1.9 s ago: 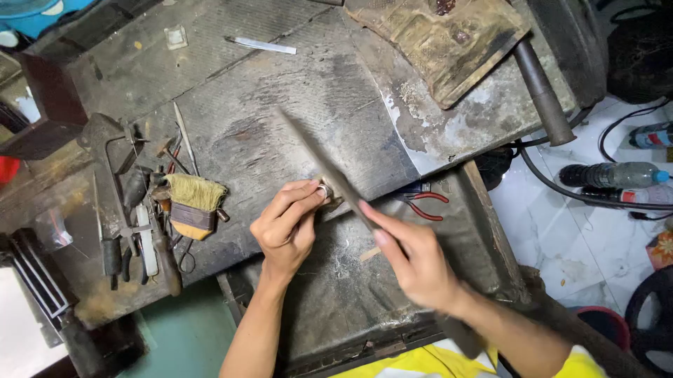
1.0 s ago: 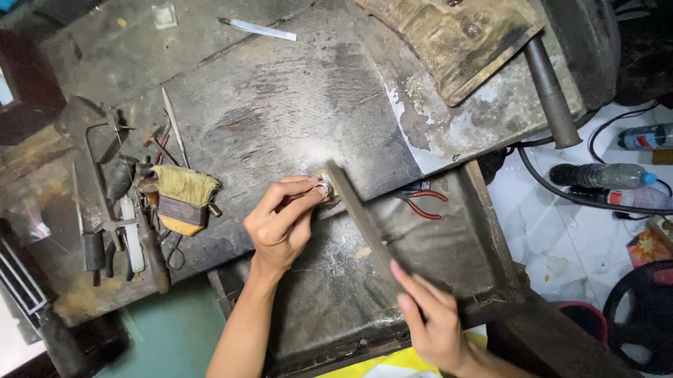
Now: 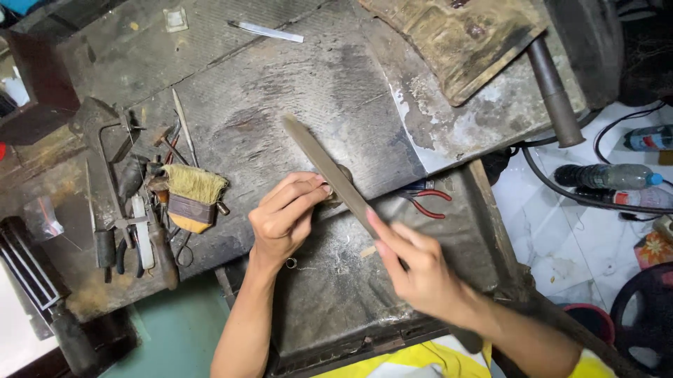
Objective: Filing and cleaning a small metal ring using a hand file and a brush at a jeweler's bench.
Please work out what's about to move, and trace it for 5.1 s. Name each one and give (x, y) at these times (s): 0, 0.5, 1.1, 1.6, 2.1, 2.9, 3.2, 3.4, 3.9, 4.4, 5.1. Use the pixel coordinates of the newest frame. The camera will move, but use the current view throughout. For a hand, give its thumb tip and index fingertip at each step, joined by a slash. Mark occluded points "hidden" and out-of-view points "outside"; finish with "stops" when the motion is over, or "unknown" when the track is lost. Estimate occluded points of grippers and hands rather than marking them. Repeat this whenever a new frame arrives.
large flat hand file: (376, 231) (408, 288) (412, 282) (391, 241) (386, 233) (373, 222) (406, 284) (401, 284) (394, 265) (372, 221) (384, 227)
right hand: (377, 247)/(366, 212) (404, 299)/(399, 270) (409, 298)/(406, 270) (390, 258)/(385, 228) (386, 246)/(373, 216) (373, 235)/(358, 201) (405, 303)/(404, 272) (396, 295)/(393, 267) (397, 285)/(394, 255) (370, 233)/(359, 200) (381, 237)/(368, 202)

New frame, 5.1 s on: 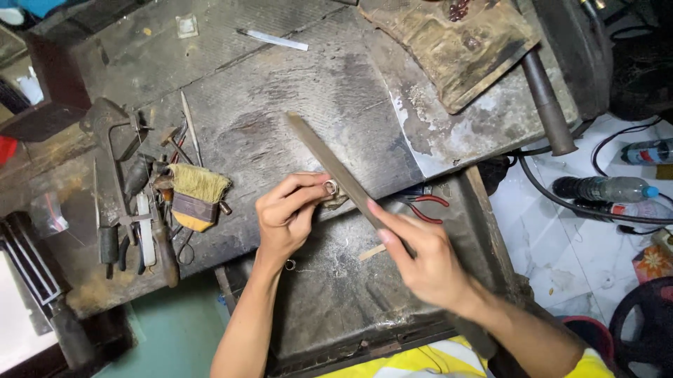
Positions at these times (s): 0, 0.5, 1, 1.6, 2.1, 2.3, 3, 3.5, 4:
large flat hand file: (383, 227) (388, 251) (402, 294) (396, 261) (381, 223) (411, 245) (404, 252) stops
small silver ring: (331, 187) (330, 191) (335, 188) (335, 191) (327, 192) (323, 195) (339, 210) (349, 208) (350, 208)
left hand: (323, 197)/(330, 191) (318, 200)/(327, 192) (321, 199)/(333, 194) (316, 203)/(330, 196) (322, 188)/(329, 196) (323, 197)/(321, 201) (338, 216)/(336, 218) (347, 220)/(350, 217) (353, 226)/(355, 217)
right hand: (380, 237)/(368, 203) (385, 265)/(377, 235) (404, 314)/(402, 284) (398, 280)/(394, 250) (381, 232)/(366, 208) (404, 250)/(401, 224) (343, 219)/(341, 201) (349, 212)/(349, 199) (349, 212)/(353, 198)

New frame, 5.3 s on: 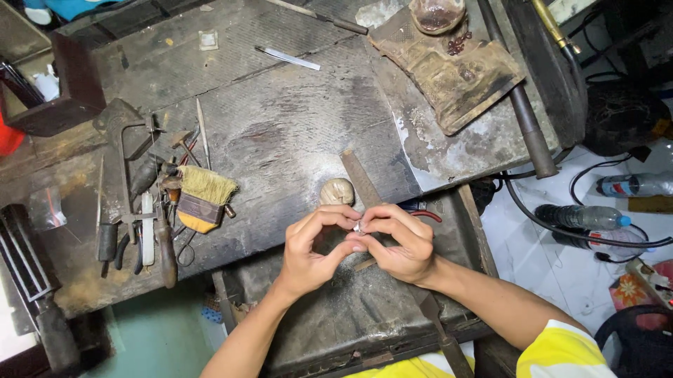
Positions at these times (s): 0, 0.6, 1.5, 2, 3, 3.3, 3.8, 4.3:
small silver ring: (357, 227) (356, 227) (356, 222) (356, 220) hidden hidden (353, 231) (381, 179)
left hand: (365, 241)/(352, 227) (358, 234)/(356, 229) (315, 212)/(321, 211) (311, 222)/(310, 244) (319, 246)/(298, 228) (316, 242)/(329, 233) (318, 221)/(311, 211) (311, 237)/(322, 232)
right hand: (354, 228)/(363, 230) (354, 230)/(353, 236) (349, 233)/(344, 224) (350, 232)/(345, 225) (307, 311)/(308, 279) (314, 297)/(327, 288) (352, 243)/(348, 239) (378, 188)/(382, 177)

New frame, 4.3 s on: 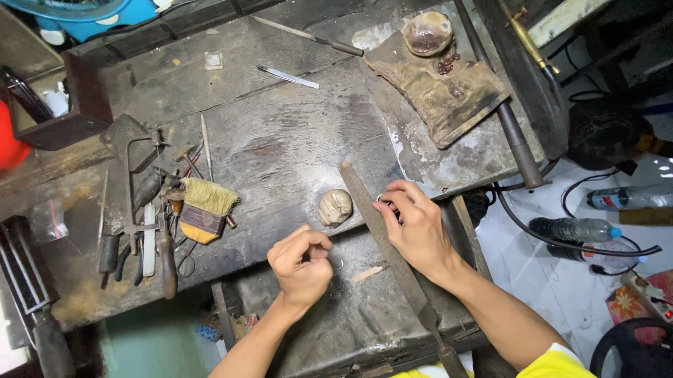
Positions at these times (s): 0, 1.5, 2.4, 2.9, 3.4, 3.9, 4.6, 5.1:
left hand: (315, 253)/(326, 248) (323, 250)/(328, 244) (322, 277)/(373, 259) (336, 240)/(341, 287) (320, 237)/(343, 283) (313, 253)/(383, 246) (387, 289)/(391, 256) (388, 295)/(383, 252)
right hand: (379, 207)/(383, 197) (384, 262)/(379, 278) (363, 286)/(356, 283) (320, 305)/(304, 281) (323, 303)/(305, 292) (344, 284)/(339, 266) (349, 291)/(340, 278) (344, 284)/(374, 285)

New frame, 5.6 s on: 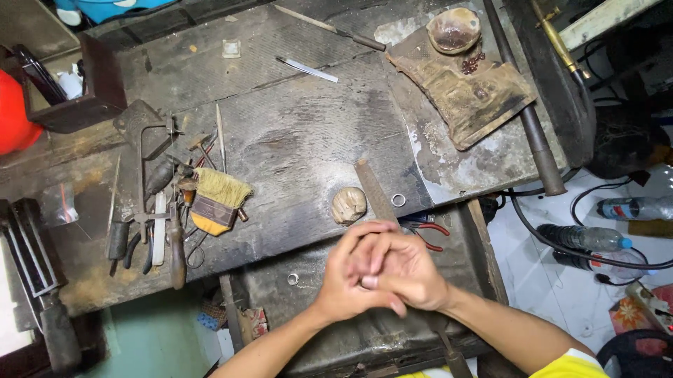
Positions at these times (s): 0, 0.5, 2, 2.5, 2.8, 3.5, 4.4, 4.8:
small silver ring: (399, 200) (399, 200) (371, 224) (371, 224) (372, 231) (363, 232) stops
left hand: (404, 308)/(389, 229) (327, 254)/(337, 258) (371, 234)/(368, 230) (372, 239)/(372, 229) (370, 239)/(372, 231) (367, 240)/(365, 240) stops
right hand: (371, 285)/(379, 272) (391, 265)/(407, 257) (369, 228)/(375, 220) (370, 229)/(373, 221) (371, 233)/(372, 225) (380, 228)/(375, 225) (376, 231)/(372, 223) (375, 230)/(371, 223)

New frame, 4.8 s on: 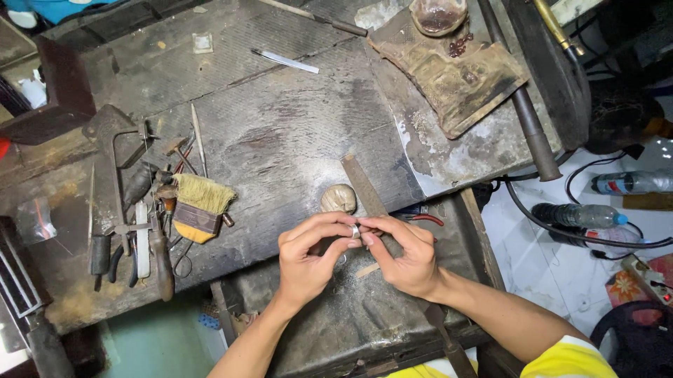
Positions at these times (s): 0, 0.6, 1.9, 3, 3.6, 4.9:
large flat hand file: (406, 266) (406, 266) (406, 266) (405, 271) (391, 297) (394, 265)
small silver ring: (355, 231) (351, 229) (357, 235) (335, 205) stops
left hand: (358, 236)/(355, 237) (353, 233)/(335, 210) (359, 240)/(356, 234) (343, 221)/(338, 210) (336, 215)/(334, 209) (334, 217)/(335, 208)
right hand: (366, 229)/(361, 222) (362, 233)/(358, 226) (358, 238)/(365, 228) (405, 287)/(401, 250) (395, 320)/(389, 291) (392, 285)/(390, 251)

